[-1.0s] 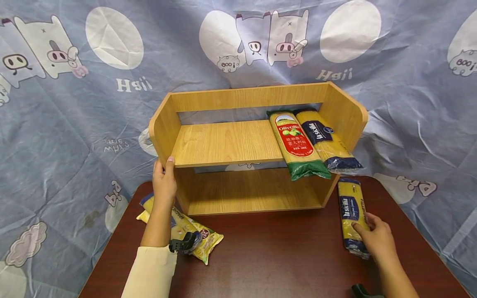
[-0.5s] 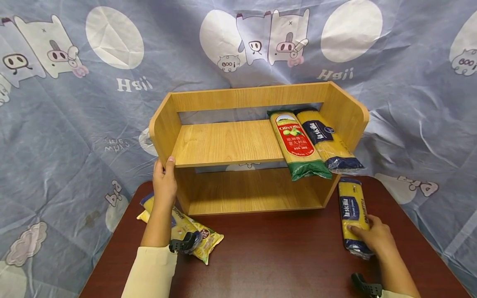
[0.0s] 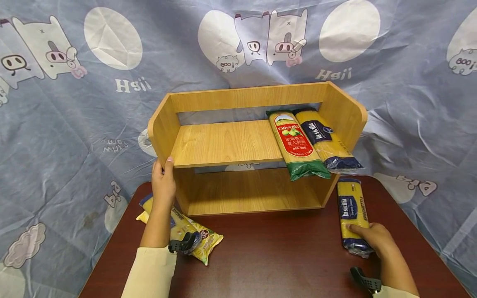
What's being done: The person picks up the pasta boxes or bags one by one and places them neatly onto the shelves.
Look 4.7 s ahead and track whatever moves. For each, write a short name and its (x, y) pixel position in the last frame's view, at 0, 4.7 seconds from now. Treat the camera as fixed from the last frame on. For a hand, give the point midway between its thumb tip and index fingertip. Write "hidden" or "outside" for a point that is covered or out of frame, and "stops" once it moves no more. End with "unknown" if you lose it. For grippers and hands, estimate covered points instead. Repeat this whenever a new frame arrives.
yellow and blue La Sicilia spaghetti pack: (353, 215) (377, 176)
right hand: (360, 229) (377, 194)

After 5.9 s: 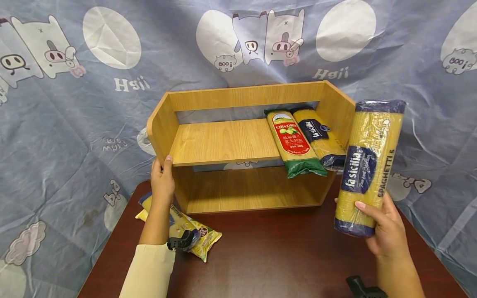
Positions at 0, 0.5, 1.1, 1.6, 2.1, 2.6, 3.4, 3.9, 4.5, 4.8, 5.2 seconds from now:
yellow and blue La Sicilia spaghetti pack: (370, 168) (330, 172) (292, 180) (271, 185) (268, 181) (271, 178) (269, 161) (267, 156) (267, 156) (267, 155) (265, 148)
right hand: (367, 189) (338, 192) (307, 195) (284, 199) (278, 196) (280, 192) (281, 171) (284, 162) (276, 184) (274, 183) (273, 172)

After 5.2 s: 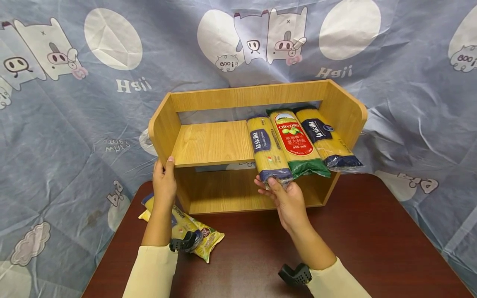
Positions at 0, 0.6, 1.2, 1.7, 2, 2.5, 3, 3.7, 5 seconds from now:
left hand: (175, 155) (175, 155) (171, 161) (167, 184) (166, 197) (167, 217) (171, 229) (182, 235) (174, 233)
right hand: (275, 173) (274, 169) (272, 192) (311, 178) (346, 154) (370, 123) (358, 111) stops

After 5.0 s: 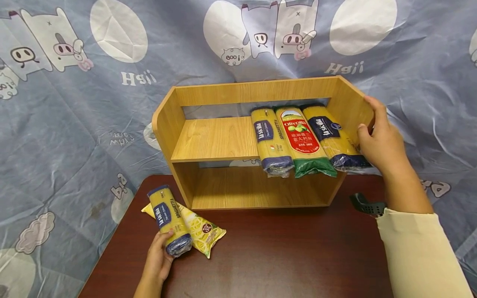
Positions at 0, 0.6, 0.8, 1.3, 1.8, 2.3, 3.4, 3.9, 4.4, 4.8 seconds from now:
yellow and blue La Sicilia spaghetti pack: (169, 219) (169, 218) (170, 218) (170, 213) (168, 208) (165, 207) (174, 205) (180, 202) (185, 197) (186, 192)
left hand: (176, 229) (178, 227) (180, 228) (181, 226) (181, 227) (179, 226) (183, 227) (185, 224) (190, 221) (192, 216)

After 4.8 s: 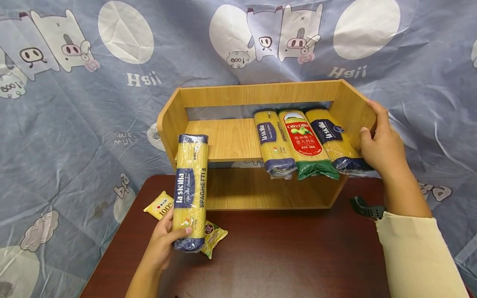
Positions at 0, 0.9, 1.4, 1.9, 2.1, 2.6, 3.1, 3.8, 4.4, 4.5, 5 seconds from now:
yellow and blue La Sicilia spaghetti pack: (191, 192) (197, 178) (203, 167) (207, 162) (207, 161) (207, 161) (215, 157) (231, 152) (246, 146) stops
left hand: (196, 216) (197, 194) (203, 178) (205, 172) (199, 172) (204, 181) (213, 176) (229, 168) (247, 160) (249, 159) (248, 157)

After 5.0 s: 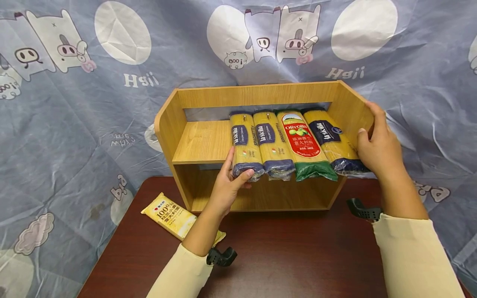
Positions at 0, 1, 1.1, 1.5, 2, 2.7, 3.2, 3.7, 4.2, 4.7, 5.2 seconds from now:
left hand: (247, 158) (229, 177) (225, 179) (213, 187) (196, 197) (182, 215) (175, 227) (177, 231) (183, 235) (182, 232) (180, 226)

